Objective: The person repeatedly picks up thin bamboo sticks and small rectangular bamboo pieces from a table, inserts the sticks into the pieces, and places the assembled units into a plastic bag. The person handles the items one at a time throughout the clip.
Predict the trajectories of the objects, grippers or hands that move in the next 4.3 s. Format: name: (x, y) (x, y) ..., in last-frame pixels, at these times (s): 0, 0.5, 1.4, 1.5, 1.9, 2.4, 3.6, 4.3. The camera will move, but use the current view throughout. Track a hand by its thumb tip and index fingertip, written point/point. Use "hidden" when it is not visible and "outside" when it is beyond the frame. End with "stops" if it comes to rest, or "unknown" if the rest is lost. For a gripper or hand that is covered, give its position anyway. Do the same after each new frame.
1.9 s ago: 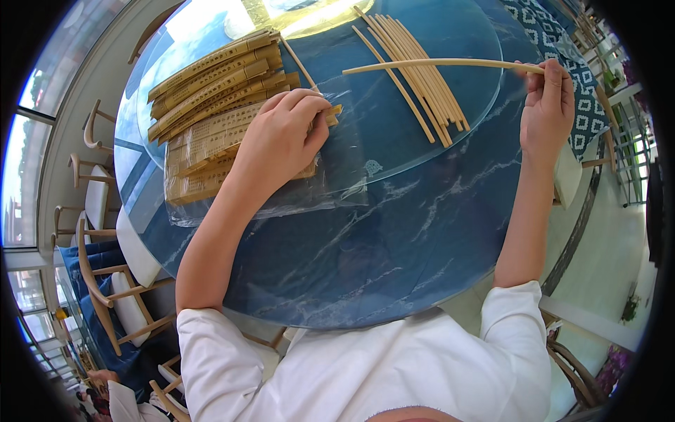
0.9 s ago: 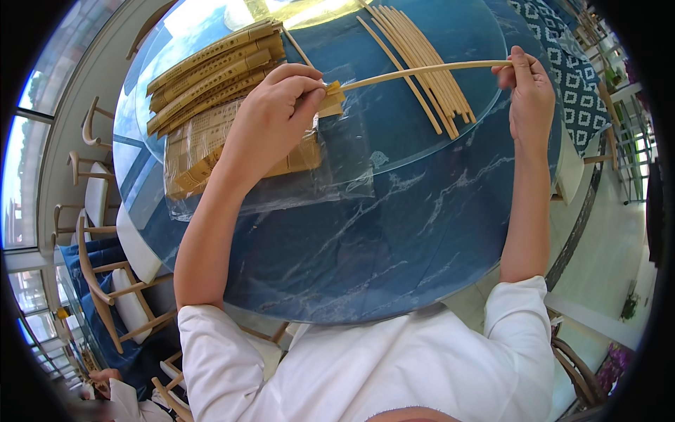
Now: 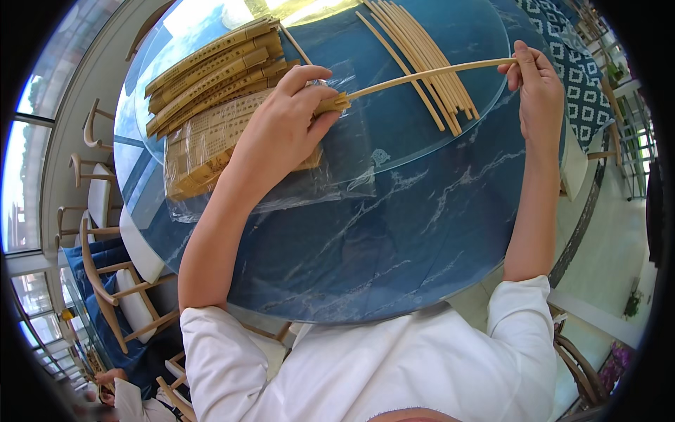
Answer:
bamboo chopstick: (430, 72) (418, 75) (394, 73) (394, 74) (392, 73) (372, 79) (348, 106) (372, 110)
printed brown paper sleeve: (230, 151) (229, 152) (226, 149) (227, 149) (221, 153) (220, 153) (241, 138) (252, 139)
left hand: (335, 114)/(332, 96) (339, 111)/(334, 91) (329, 96)/(322, 91) (329, 96)/(322, 92) (324, 94)/(317, 93) (323, 90)/(315, 87) (329, 117)/(332, 105) (343, 124)/(340, 116)
right hand: (517, 42)/(506, 53) (497, 45)/(488, 56) (481, 52)/(471, 50) (481, 52)/(471, 50) (484, 50)/(475, 49) (461, 58)/(451, 58) (430, 95)/(429, 92) (416, 114)/(414, 103)

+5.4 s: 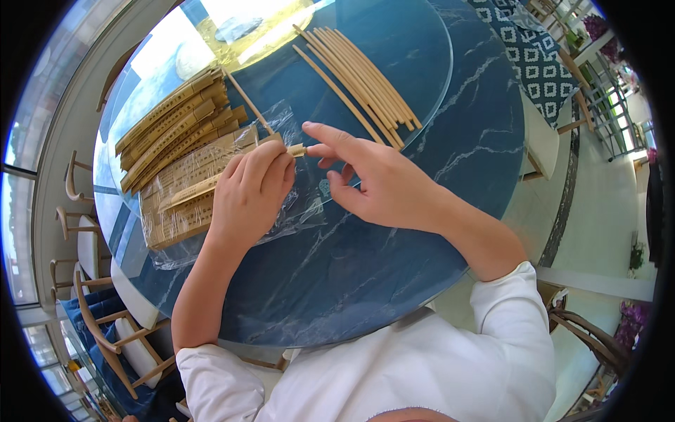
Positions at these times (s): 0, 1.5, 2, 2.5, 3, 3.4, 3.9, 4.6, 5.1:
printed brown paper sleeve: (216, 183) (212, 188) (217, 183) (217, 203) (254, 147) (206, 136) (172, 119) (161, 135) (161, 135)
printed brown paper sleeve: hidden hidden hidden hidden hidden (224, 162) (224, 162) (242, 154) (285, 79)
left hand: (289, 165)/(288, 155) (288, 166)/(289, 154) (297, 163)/(294, 150) (298, 164)/(296, 152) (272, 174)/(263, 144) (204, 146)/(204, 127) (162, 137)/(163, 119) (242, 160)/(232, 134) (271, 159)/(241, 110)
right hand: (332, 178)/(306, 124) (324, 182)/(297, 130) (326, 172)/(311, 120) (326, 174)/(309, 129) (328, 150)/(324, 135) (343, 119)/(336, 92) (356, 116)/(364, 106) (283, 148)/(273, 134) (382, 44)/(379, 30)

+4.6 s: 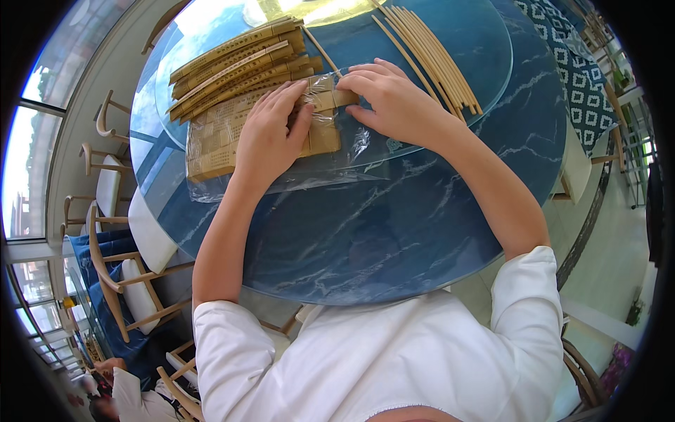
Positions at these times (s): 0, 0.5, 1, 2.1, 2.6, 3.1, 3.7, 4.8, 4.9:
printed brown paper sleeve: (306, 103) (384, 36) (351, 75) (296, 114) stops
bamboo chopstick: (416, 68) (416, 68) (416, 68) (410, 66) (449, 25) (478, 52) (480, 60) (486, 70) (487, 69)
left hand: (310, 107)/(303, 81) (343, 109)/(321, 59) (349, 106)/(343, 56) (374, 89)/(373, 76) (368, 78)/(368, 75) (366, 82)/(367, 76) (365, 87)/(369, 78) (376, 101)/(377, 93) (376, 102)/(378, 96)
right hand: (351, 105)/(344, 90) (470, 31)/(469, 20) (451, 23)/(449, 14) (425, 95)/(438, 92) (499, 55)/(495, 48) (563, 67)/(549, 57) (565, 73)/(548, 64) stops

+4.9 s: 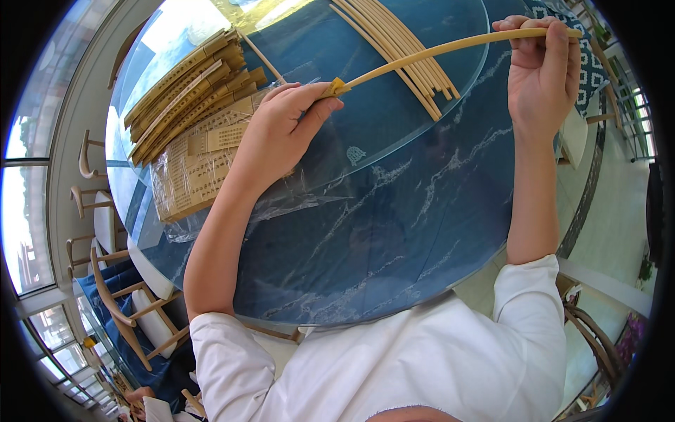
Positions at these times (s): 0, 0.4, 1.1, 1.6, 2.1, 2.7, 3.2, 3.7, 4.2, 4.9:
printed brown paper sleeve: (246, 131) (245, 132) (245, 131) (245, 131) (231, 132) (230, 121) (231, 120) (230, 120) (230, 120) (237, 116)
bamboo chopstick: (459, 43) (467, 33) (461, 45) (460, 46) (464, 47) (459, 52) (448, 52) (433, 54) (447, 47) (453, 53)
left hand: (332, 106)/(334, 97) (328, 103)/(331, 94) (330, 103)/(333, 94) (331, 102)/(337, 91) (330, 94)/(335, 90) (330, 109)/(342, 97) (331, 118)/(348, 94) (331, 123)/(349, 95) (332, 125)/(351, 91) (334, 122)/(355, 90)
right hand: (562, 37)/(537, 28) (575, 46)/(551, 32) (573, 49)/(545, 34) (566, 41)/(538, 29) (570, 41)/(546, 27) (572, 33)/(549, 31) (557, 23)/(541, 22) (518, 14)/(509, 22) (545, 15)/(533, 24) (557, 19)/(541, 25)

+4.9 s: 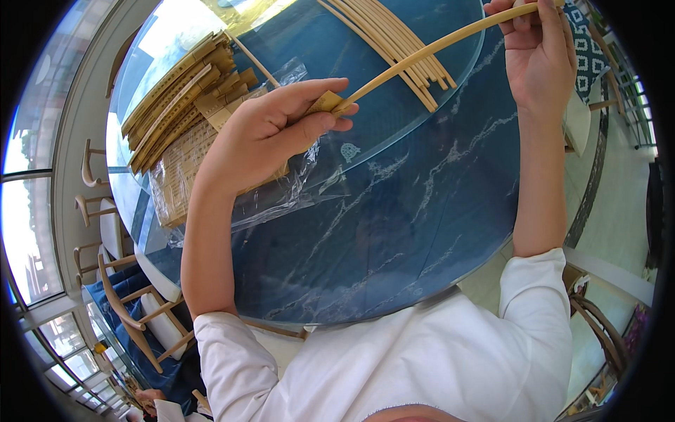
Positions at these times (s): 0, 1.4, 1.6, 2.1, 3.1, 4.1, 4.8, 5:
printed brown paper sleeve: (226, 120) (220, 119) (208, 114) (302, 90) (234, 157) (241, 154) (234, 151) (234, 157)
bamboo chopstick: (444, 41) (416, 49) (398, 46) (355, 62) (345, 91) (342, 110) hidden hidden
left hand: (324, 120)/(344, 86) (326, 123)/(345, 85) (315, 113)/(333, 75) (307, 107)/(315, 69) (330, 108)/(325, 91) (336, 124)/(334, 117) (330, 110)/(324, 105) (327, 112)/(321, 102)
right hand: outside/(535, 7) outside/(500, 1) outside/(475, 0) (446, 14)/(430, 9) (375, 83)/(369, 70) (362, 120)/(352, 93) (396, 81)/(406, 70) (398, 75)/(414, 68)

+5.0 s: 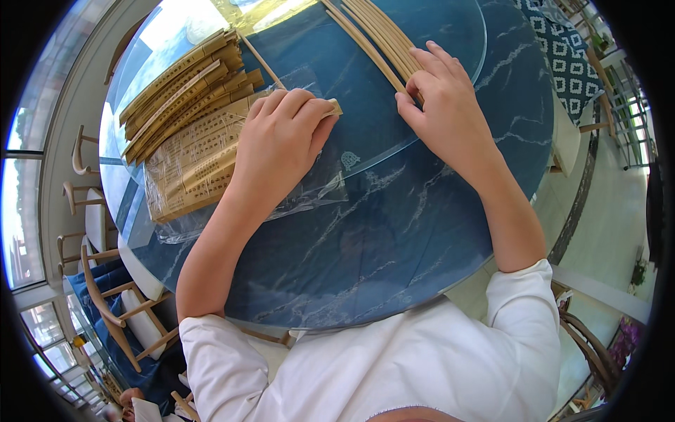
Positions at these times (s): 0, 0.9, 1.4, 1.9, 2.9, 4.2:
printed brown paper sleeve: (235, 155) (205, 168) (281, 99) (286, 106) (285, 118) (326, 120)
bamboo chopstick: (378, 58) (423, 48) (403, 47) (382, 61) (361, 81) (355, 112)
left hand: (330, 119)/(326, 110) (298, 106)/(294, 96) (290, 96)/(286, 91) (299, 103)/(296, 92) (311, 108)/(311, 97) (329, 119)/(326, 114)
right hand: (401, 90)/(416, 84) (536, 32)/(519, 27) (500, 28)/(487, 28) (470, 28)/(447, 29) (396, 73)/(399, 67) (365, 118)/(362, 108)

